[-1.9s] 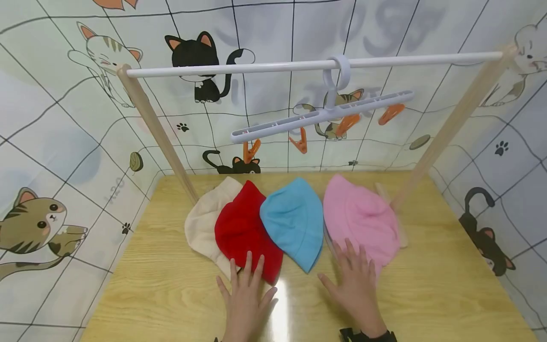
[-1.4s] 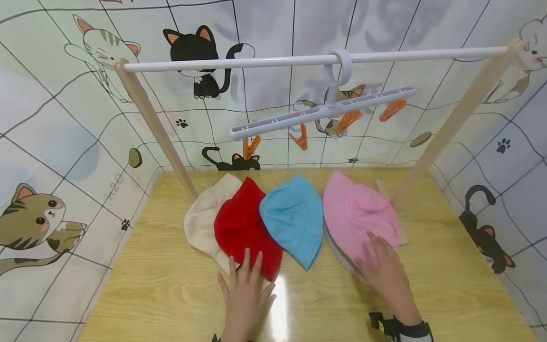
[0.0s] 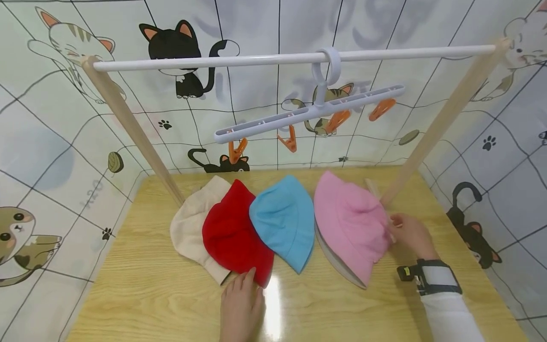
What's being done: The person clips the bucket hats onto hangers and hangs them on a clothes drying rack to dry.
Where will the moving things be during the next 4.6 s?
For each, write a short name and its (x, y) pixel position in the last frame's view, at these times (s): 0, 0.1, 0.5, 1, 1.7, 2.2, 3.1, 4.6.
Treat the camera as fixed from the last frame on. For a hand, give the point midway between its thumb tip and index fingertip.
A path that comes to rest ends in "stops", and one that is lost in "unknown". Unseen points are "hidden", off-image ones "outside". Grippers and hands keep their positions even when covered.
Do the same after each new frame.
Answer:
pink bucket hat: (353, 225) (352, 225) (351, 224) (352, 224) (353, 222) (353, 220) (359, 213) (352, 215)
left hand: (262, 280) (262, 280) (262, 280) (267, 277) (270, 279) (274, 280) (272, 269) (325, 190)

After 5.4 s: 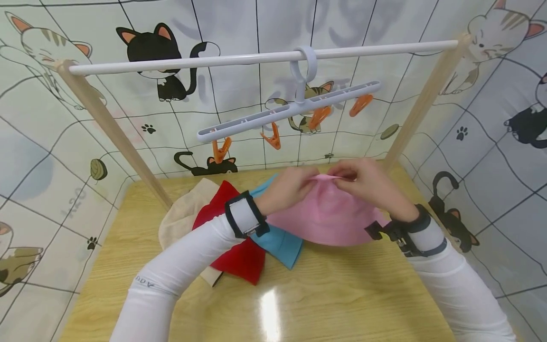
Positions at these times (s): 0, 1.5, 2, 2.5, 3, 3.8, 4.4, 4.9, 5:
pink bucket hat: (330, 211) (339, 180) (342, 177) (344, 170) (344, 169) (332, 173) (336, 173) stops
pale lavender hanger with orange clips: (297, 109) (297, 109) (297, 108) (298, 108) (291, 111) (284, 114) (286, 116) (291, 118) (291, 118)
left hand: (323, 181) (335, 149) (342, 145) (344, 137) (347, 135) (342, 140) stops
right hand: (334, 179) (367, 126) (365, 105) (365, 100) (361, 107) (356, 120) stops

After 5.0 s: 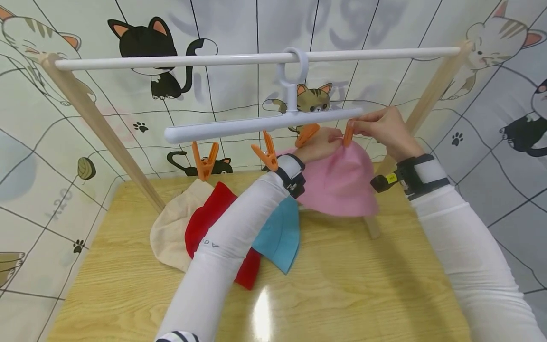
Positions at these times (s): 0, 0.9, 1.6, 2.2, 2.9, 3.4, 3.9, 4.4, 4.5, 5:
left hand: (343, 143) (341, 143) (322, 142) (311, 150) (301, 162) (291, 165) (284, 171) (273, 178) (271, 180) (259, 190)
right hand: (352, 123) (352, 127) (354, 128) (355, 132) (357, 142) (356, 154) (353, 168) (352, 175) (351, 176) (350, 186)

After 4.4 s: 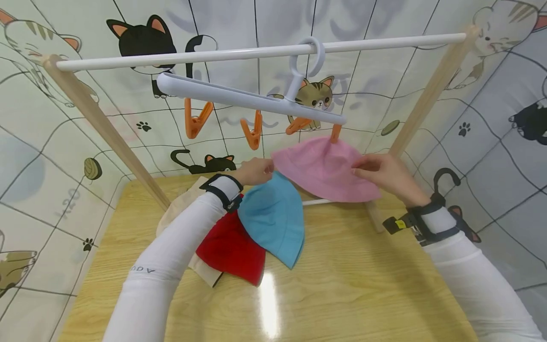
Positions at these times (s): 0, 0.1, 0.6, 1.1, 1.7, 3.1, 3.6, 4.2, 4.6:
blue bucket hat: (274, 218) (274, 218) (274, 218) (276, 218) (276, 218) (281, 217) (285, 218) (290, 222) (288, 227)
left hand: (276, 174) (274, 176) (263, 186) (253, 204) (246, 216) (251, 212) (260, 207) (269, 199) (274, 191)
right hand: (356, 169) (355, 169) (354, 180) (358, 187) (358, 193) (355, 200) stops

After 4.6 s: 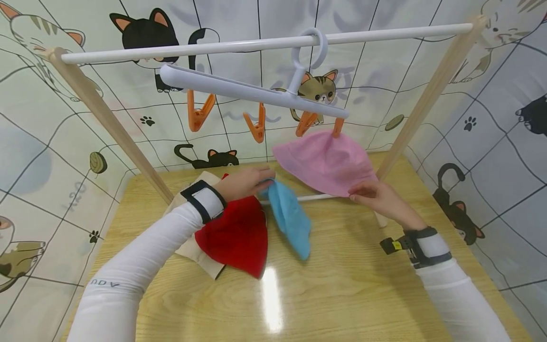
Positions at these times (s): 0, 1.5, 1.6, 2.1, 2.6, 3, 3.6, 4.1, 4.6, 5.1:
blue bucket hat: (289, 216) (278, 194) (278, 193) (280, 190) (285, 181) (288, 180) (293, 177) stops
left hand: (276, 185) (276, 161) (276, 161) (277, 156) (283, 146) (290, 143) (297, 138) stops
right hand: (355, 195) (339, 177) (337, 174) (323, 149) (305, 128) (305, 122) stops

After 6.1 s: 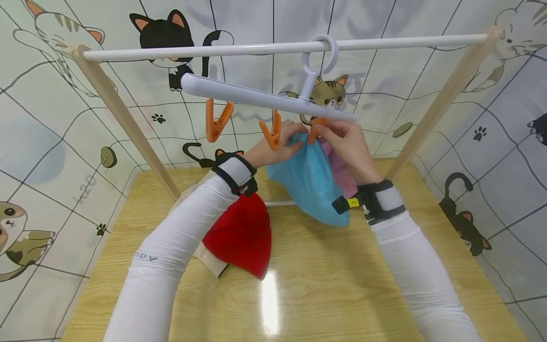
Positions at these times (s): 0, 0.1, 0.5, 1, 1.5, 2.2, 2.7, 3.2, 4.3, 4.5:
left hand: (310, 139) (309, 138) (304, 136) (293, 135) (277, 145) (253, 157) (245, 167) (235, 185) (207, 205) (204, 211)
right hand: (318, 127) (319, 127) (323, 134) (329, 147) (327, 157) (325, 177) (324, 188) (319, 199) (310, 221) (310, 223)

